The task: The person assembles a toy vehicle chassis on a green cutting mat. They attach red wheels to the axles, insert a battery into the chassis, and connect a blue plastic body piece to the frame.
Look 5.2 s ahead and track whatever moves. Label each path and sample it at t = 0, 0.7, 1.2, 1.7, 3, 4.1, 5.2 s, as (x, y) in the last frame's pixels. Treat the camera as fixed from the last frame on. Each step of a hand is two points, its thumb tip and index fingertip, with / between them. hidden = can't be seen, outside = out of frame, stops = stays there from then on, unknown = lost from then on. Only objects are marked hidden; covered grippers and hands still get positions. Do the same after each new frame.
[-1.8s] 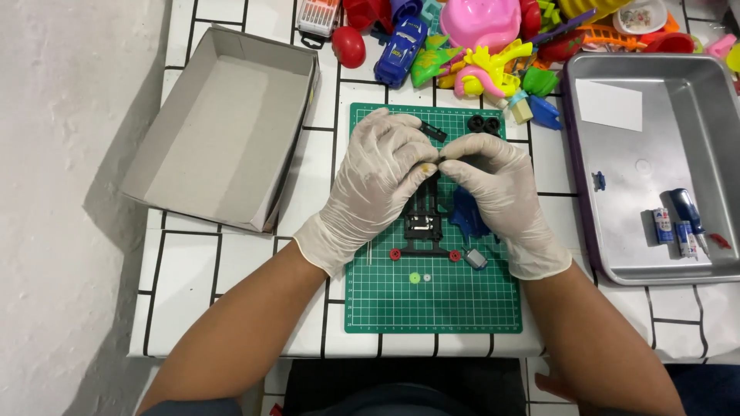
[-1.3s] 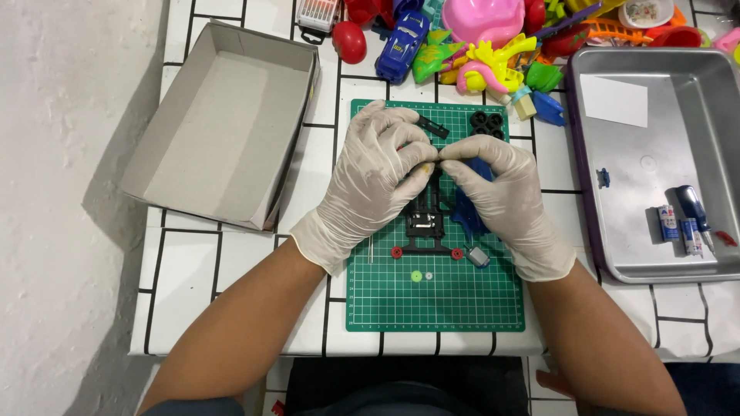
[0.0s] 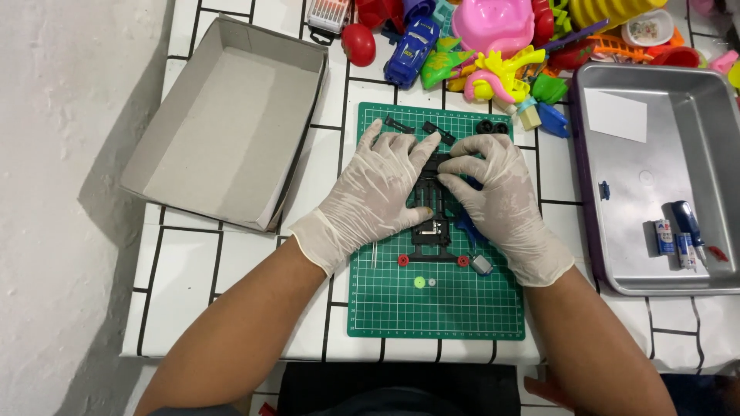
left hand: (428, 216)/(437, 131) (430, 216)/(445, 127) (428, 217)/(446, 128) (429, 218)/(446, 127) (431, 218)/(454, 129) (429, 220)/(445, 128) (427, 219)/(440, 129)
right hand: (439, 178)/(440, 170) (443, 181)/(444, 173) (445, 181)/(445, 174) (444, 182)/(444, 174) (441, 179)/(446, 175) (440, 188)/(446, 184) (469, 165)/(466, 156)

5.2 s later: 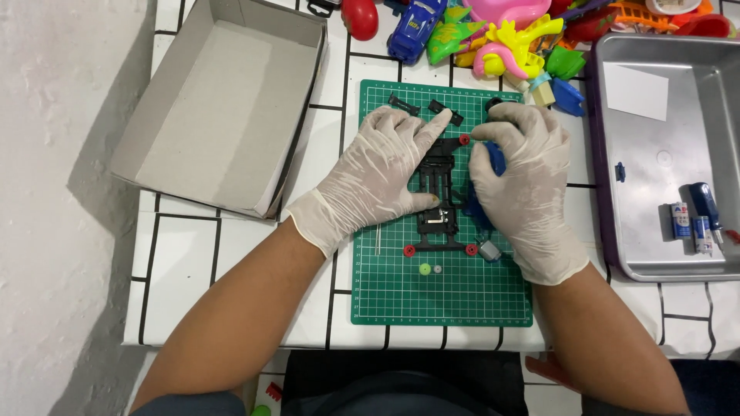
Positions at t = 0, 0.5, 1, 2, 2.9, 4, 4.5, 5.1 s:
left hand: (434, 203)/(449, 107) (435, 144)/(438, 87) (387, 114)/(408, 99) (431, 160)/(429, 85) (428, 120)/(428, 78) (398, 106)/(375, 133) (401, 108)/(379, 135) (425, 168)/(415, 152)
right hand: (479, 145)/(476, 136) (541, 104)/(538, 131) (498, 123)/(491, 114) (504, 124)/(504, 98) (512, 119)/(506, 119) (429, 210)/(422, 185) (426, 206)/(420, 184) (430, 210)/(430, 199)

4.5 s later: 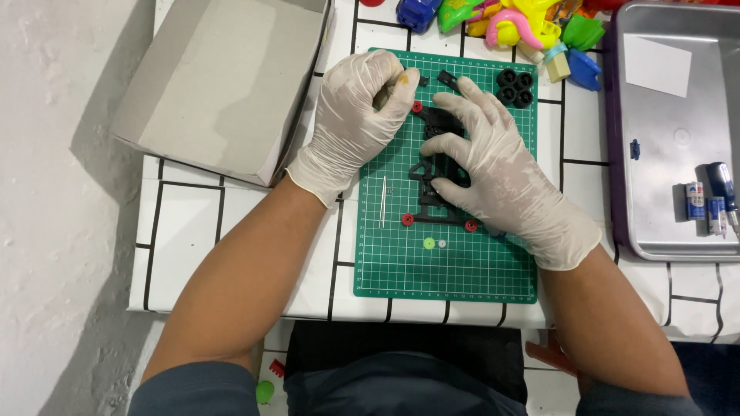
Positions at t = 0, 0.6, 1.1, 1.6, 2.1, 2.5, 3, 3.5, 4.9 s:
small silver motor with blue end: (495, 232) (495, 232) (495, 232) (495, 232) (495, 232) (495, 232) (495, 232) (514, 233) (457, 240)
left hand: (411, 69)/(388, 98) (434, 138)/(424, 121) (419, 183)/(408, 159) (418, 183)/(406, 162) (420, 182)/(404, 162) (427, 105)/(414, 107) (430, 98)/(421, 96) (476, 152)/(465, 141) (456, 251)/(452, 230)
right hand: (433, 177)/(428, 154) (438, 182)/(437, 170) (431, 184)/(438, 173) (435, 178)/(440, 172) (448, 169)/(445, 167) (473, 136)/(472, 134) (497, 236)/(522, 218) (509, 243)/(518, 226) (457, 232)/(464, 231)

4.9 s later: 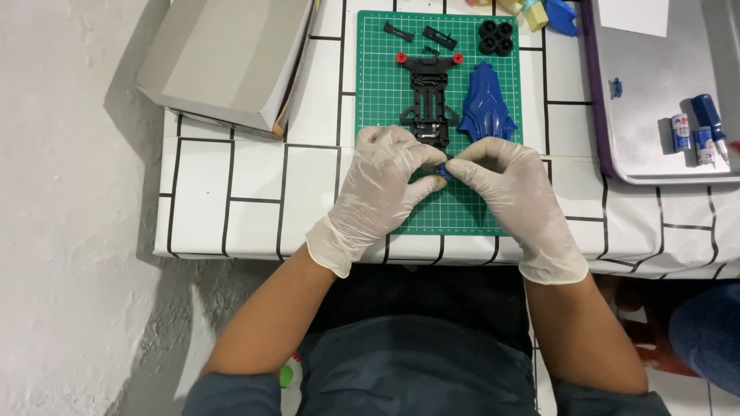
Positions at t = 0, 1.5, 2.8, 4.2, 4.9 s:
small silver motor with blue end: (444, 171) (440, 173) (435, 179) (426, 35) (420, 53)
small white gear: hidden hidden hidden (435, 53) (429, 77)
left hand: (445, 184)/(439, 163) (441, 184)/(434, 167) (433, 184)/(433, 171) (422, 36)/(429, 32) (417, 59)/(426, 57)
right hand: (443, 163)/(451, 164) (437, 166)/(448, 171) (436, 175)/(447, 181) (473, 24)/(466, 14) (424, 77)/(439, 49)

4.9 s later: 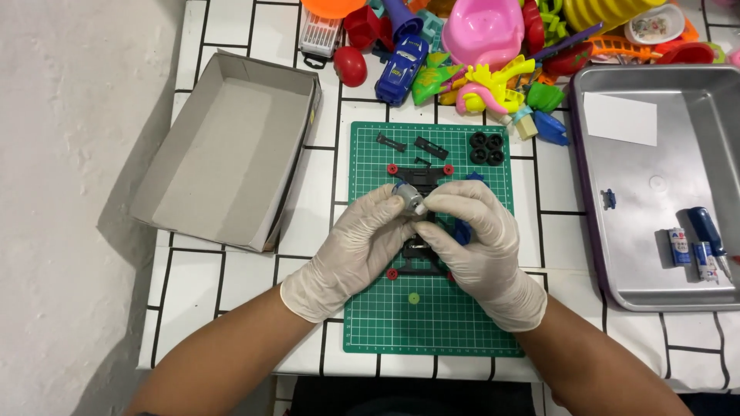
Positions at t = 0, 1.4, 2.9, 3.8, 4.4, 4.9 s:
small silver motor with blue end: (409, 198) (430, 220) (419, 240) stops
left hand: (406, 198)/(416, 193) (428, 229)/(428, 198) (403, 238)/(412, 207) stops
right hand: (413, 222)/(427, 199) (437, 231)/(431, 210) (422, 246)/(416, 231) (429, 245)/(421, 231) (428, 240)/(422, 233) (426, 241)/(424, 241)

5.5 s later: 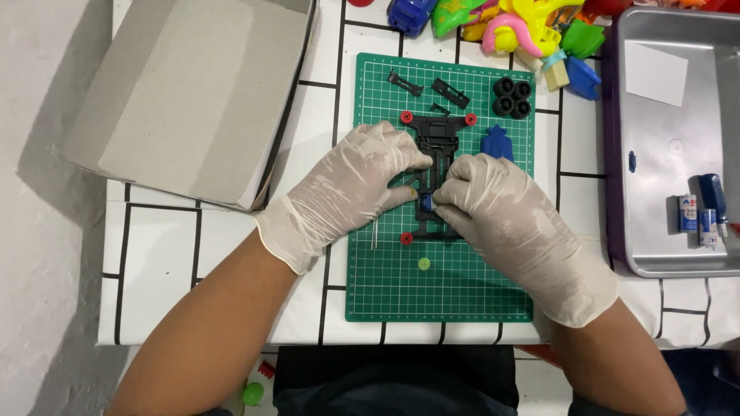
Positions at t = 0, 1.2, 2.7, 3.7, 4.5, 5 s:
flat black plastic cover piece: (450, 94) (450, 94) (450, 94) (456, 129) (449, 125) (440, 131)
left hand: (411, 198)/(428, 164) (415, 169)/(430, 136) (417, 149)/(432, 127) (443, 131)/(447, 108) (436, 131)/(444, 108) (423, 137)/(427, 123)
right hand: (435, 205)/(437, 204) (459, 159)/(451, 139) (506, 119)/(497, 99) (477, 123)/(463, 120) (467, 132)/(464, 109) (461, 137)/(456, 124)

